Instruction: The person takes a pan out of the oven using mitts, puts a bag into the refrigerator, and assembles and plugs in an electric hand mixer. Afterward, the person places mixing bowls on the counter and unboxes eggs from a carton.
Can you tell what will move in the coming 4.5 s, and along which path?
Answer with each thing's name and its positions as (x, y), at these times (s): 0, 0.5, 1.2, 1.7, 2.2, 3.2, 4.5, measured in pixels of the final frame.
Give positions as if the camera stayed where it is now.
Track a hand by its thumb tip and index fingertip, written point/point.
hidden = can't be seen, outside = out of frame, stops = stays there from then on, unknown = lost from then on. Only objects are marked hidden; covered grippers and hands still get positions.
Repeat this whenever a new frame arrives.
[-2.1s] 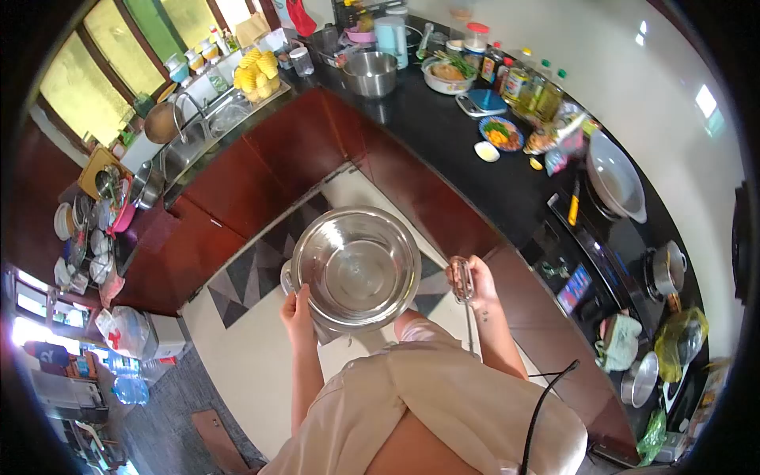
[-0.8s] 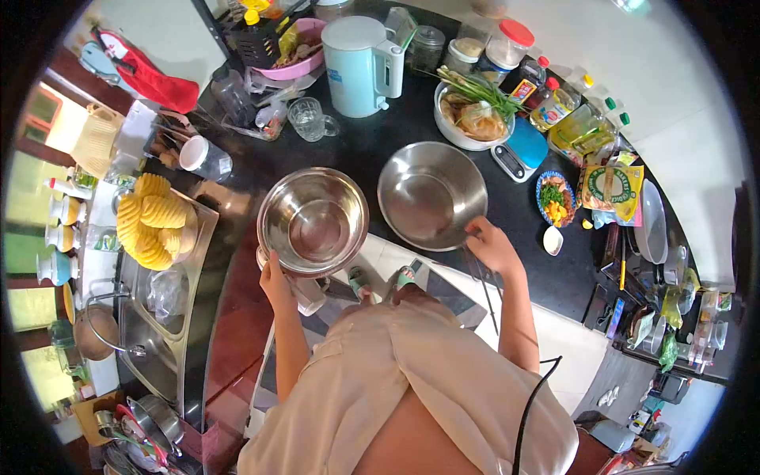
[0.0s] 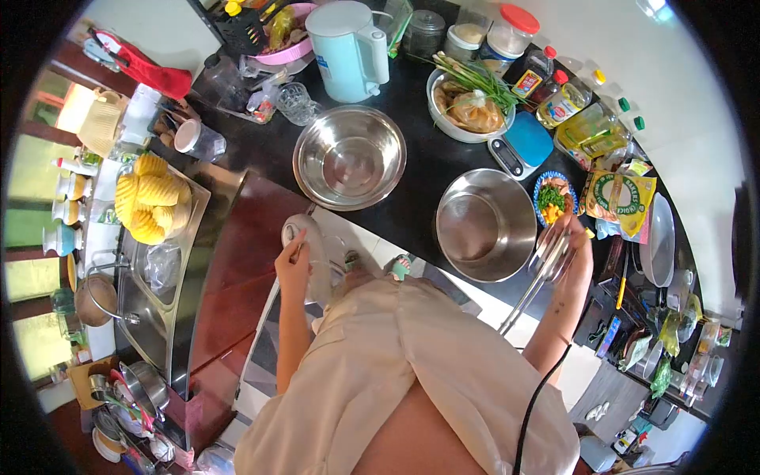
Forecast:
white electric hand mixer: (308, 255) (204, 209) (209, 135) (211, 125) (219, 126) (220, 128) (213, 140)
metal beater: (537, 267) (447, 132) (317, 66) (313, 58) (325, 47) (345, 61) (367, 102)
metal beater: (547, 273) (448, 152) (322, 76) (329, 96) (349, 90) (332, 64) (369, 144)
left hand: (306, 243)/(308, 234) (156, 278)/(151, 261) (161, 135)/(189, 109) (157, 137)/(187, 107) (161, 145)/(190, 117) (166, 153)/(189, 132) (159, 175)/(176, 164)
right hand: (573, 226)/(560, 229) (515, 115)/(508, 120) (399, 40)/(401, 21) (368, 51)/(363, 22) (363, 40)/(365, 10) outside outside/(316, 6)

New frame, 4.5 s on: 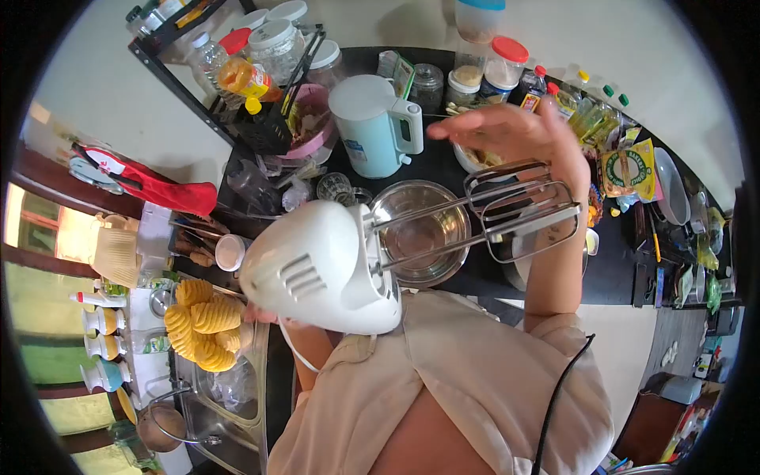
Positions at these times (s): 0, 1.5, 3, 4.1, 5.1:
white electric hand mixer: (321, 267) (295, 387) (350, 226) (351, 216) (327, 238)
metal beater: (477, 196) (389, 301) (400, 178) (387, 165) (412, 225)
metal beater: (493, 234) (419, 322) (413, 194) (402, 181) (419, 239)
left hand: (269, 321)/(282, 303) (231, 467)/(231, 465) (297, 241)/(296, 202) (297, 232)/(309, 194) (272, 233)/(283, 233)
right hand: (557, 98)/(458, 121) outside outside outside (326, 250)/(316, 208)

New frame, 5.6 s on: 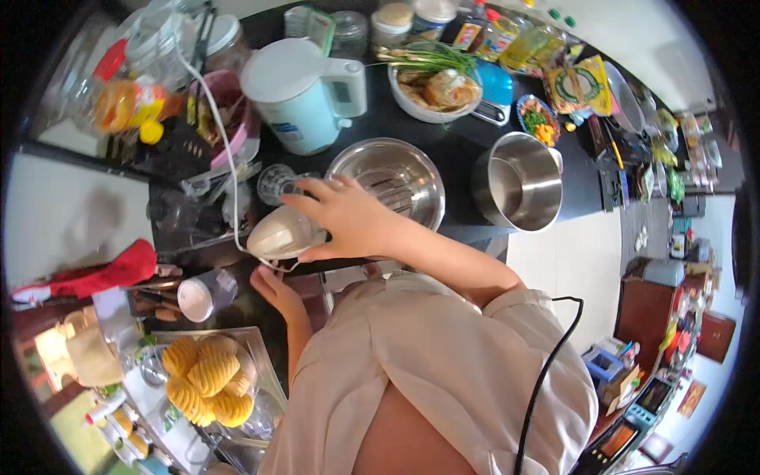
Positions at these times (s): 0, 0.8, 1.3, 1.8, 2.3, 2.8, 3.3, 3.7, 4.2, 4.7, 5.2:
shallow steel mixing bowl: (392, 184) (445, 172) (482, 182) (467, 179) stops
deep steel pot: (519, 182) (518, 184) (535, 182) (534, 175) (535, 170) stops
metal beater: (387, 188) (405, 179) stops
left hand: (264, 270)/(267, 266) (411, 224)/(395, 210) (445, 227)/(428, 212) (417, 216)/(402, 200) (414, 229)/(418, 231) (534, 249)/(534, 244) (642, 258)/(636, 263) (661, 230)/(659, 231) (671, 151)/(662, 142) (660, 134)/(656, 138) (640, 112)/(632, 112)
right hand: (313, 250)/(293, 193) (565, 192)/(563, 184) (577, 186)/(572, 179) (572, 177)/(570, 173) (576, 177)/(566, 178) (626, 230)/(619, 228) (651, 285)/(645, 281) (664, 252)/(660, 251) (679, 189)/(677, 188) (662, 162)/(656, 161) (666, 170)/(661, 169)

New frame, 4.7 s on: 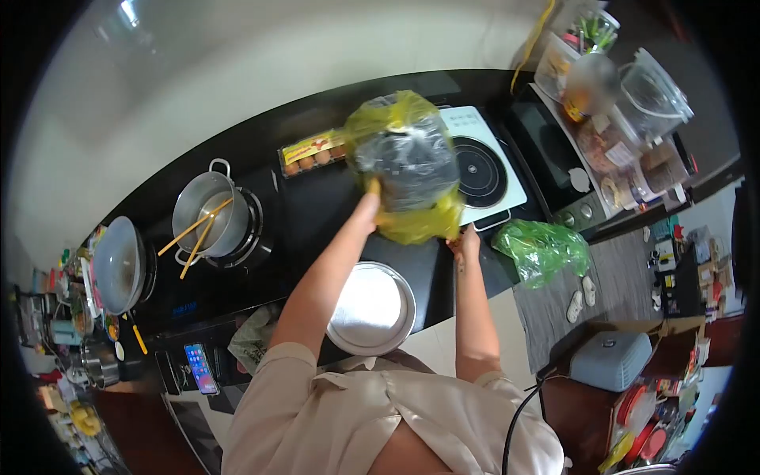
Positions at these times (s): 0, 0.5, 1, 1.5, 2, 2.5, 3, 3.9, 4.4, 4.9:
clear egg carton with yellow label: (313, 153) (316, 151) (310, 150) (307, 211) (174, 426) (134, 431) (119, 370) (121, 359) (125, 359) (121, 368)
left hand: (374, 175)/(392, 186) (317, 161)/(318, 169) (298, 152)/(301, 156) (291, 208)/(308, 207) (184, 420)/(188, 405) (145, 422)/(149, 413) (136, 365)/(142, 365) (134, 370)/(139, 375) (144, 374)/(149, 374) (137, 365)/(142, 366)
right hand: (472, 220)/(457, 224) (470, 241)/(459, 244) (433, 260)/(424, 261) (422, 243)/(410, 244) (193, 403)/(189, 391) (154, 437)/(136, 409) (138, 385)/(127, 358) (138, 373)/(130, 354) (142, 371)/(135, 354) (135, 370)/(123, 351)

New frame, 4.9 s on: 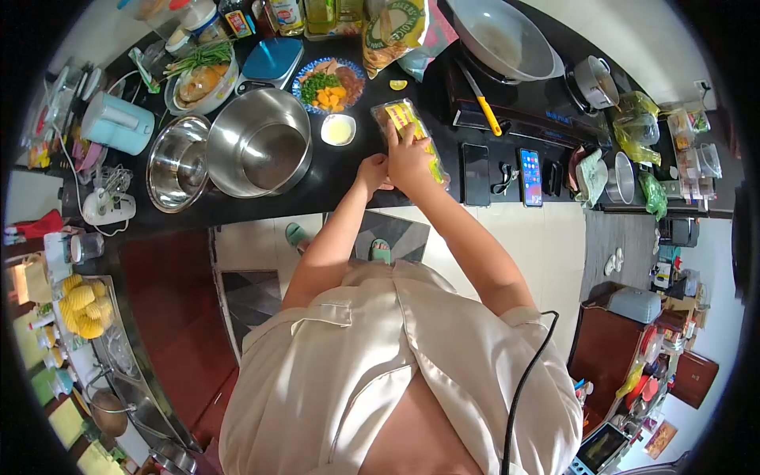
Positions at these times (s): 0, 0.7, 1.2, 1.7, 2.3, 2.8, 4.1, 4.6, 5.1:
clear egg carton with yellow label: (410, 142) (411, 146) (413, 143) (426, 148) (434, 152) (435, 152) (409, 139) stops
bunch of green onions: (199, 59) (199, 59) (199, 59) (207, 57) (218, 45) (198, 51) (206, 49) stops
left hand: (392, 155)/(396, 160) (382, 150)/(382, 155) (312, 181)/(331, 161) (181, 69)/(195, 45) (189, 58)/(194, 44) (195, 85)/(203, 59) (391, 193)/(400, 175) (396, 194)/(398, 176) (397, 169)/(393, 162)
right hand: (394, 162)/(393, 122) (467, 152)/(470, 141) (451, 140)/(459, 114) (461, 161)/(480, 162) (455, 159)/(471, 161) (459, 159)/(470, 163) (425, 195)/(432, 174) (422, 194)/(430, 173) (439, 175)/(439, 175)

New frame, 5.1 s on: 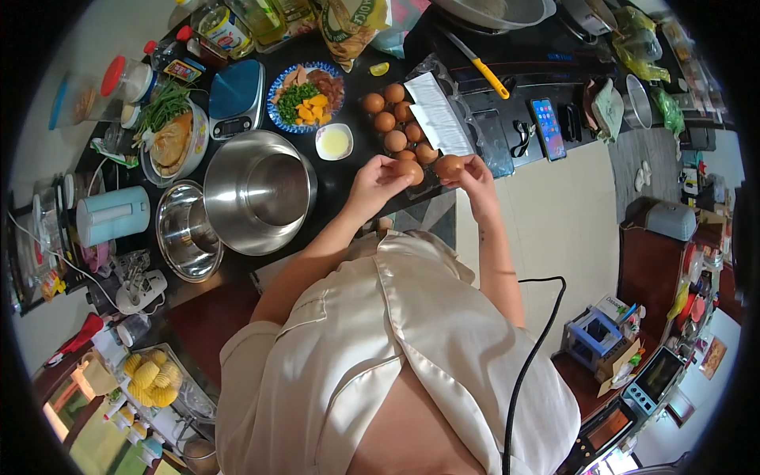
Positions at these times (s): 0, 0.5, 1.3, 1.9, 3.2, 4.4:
brown egg: (407, 172) (384, 178) (379, 200) (240, 228) (199, 259) (222, 203)
brown egg: (449, 167) (427, 166) (402, 166) (280, 162) (318, 159) (212, 203)
left hand: (409, 176)/(403, 166) (382, 178)/(386, 170) (377, 198)/(385, 185) (213, 247)/(218, 218) (177, 265)/(187, 251) (190, 211)/(206, 200)
right hand: (455, 168)/(455, 164) (435, 168)/(426, 154) (413, 168)/(396, 150) (267, 173)/(261, 155) (306, 172)/(299, 157) (203, 229)/(195, 202)

